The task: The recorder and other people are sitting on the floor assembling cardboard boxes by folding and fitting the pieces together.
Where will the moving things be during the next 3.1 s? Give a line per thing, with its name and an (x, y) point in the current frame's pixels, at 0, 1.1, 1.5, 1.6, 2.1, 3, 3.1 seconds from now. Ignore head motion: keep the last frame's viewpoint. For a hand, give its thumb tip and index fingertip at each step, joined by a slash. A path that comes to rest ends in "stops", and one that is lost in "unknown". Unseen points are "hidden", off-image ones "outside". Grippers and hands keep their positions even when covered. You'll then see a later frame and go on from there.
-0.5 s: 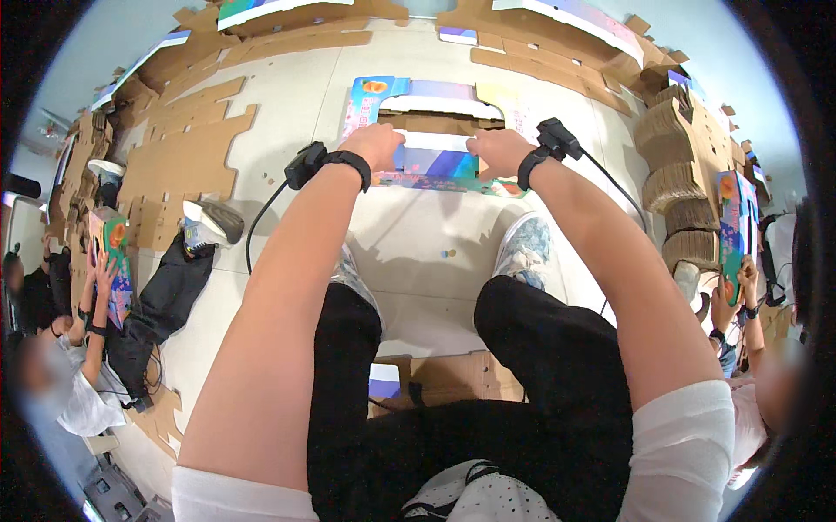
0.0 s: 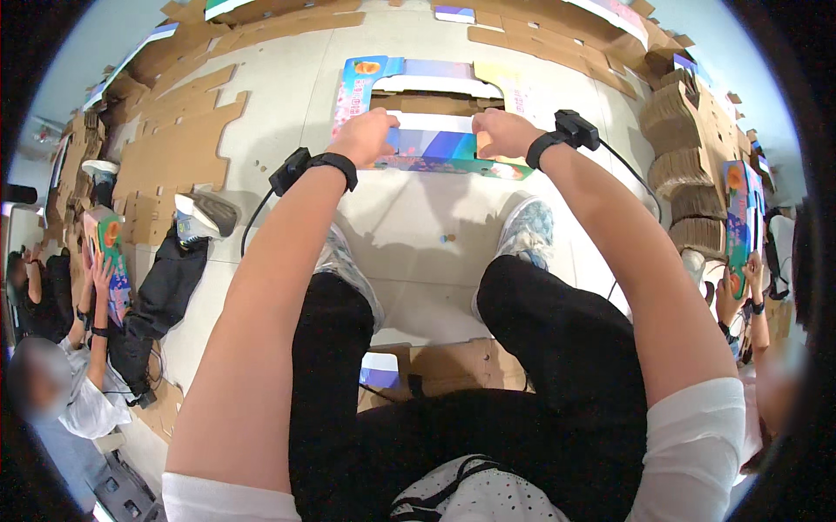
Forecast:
left hand: (385, 150)/(393, 128) (387, 152)/(392, 128) (384, 153)/(388, 131) (391, 156)/(397, 131) (379, 157)/(388, 124) (381, 44)/(386, 54) (375, 38)/(382, 47)
right hand: (485, 156)/(480, 133) (485, 155)/(478, 135) (423, 163)/(442, 154) (411, 146)/(431, 142) (462, 150)/(473, 137) (497, 166)/(475, 114) (502, 167)/(481, 115)

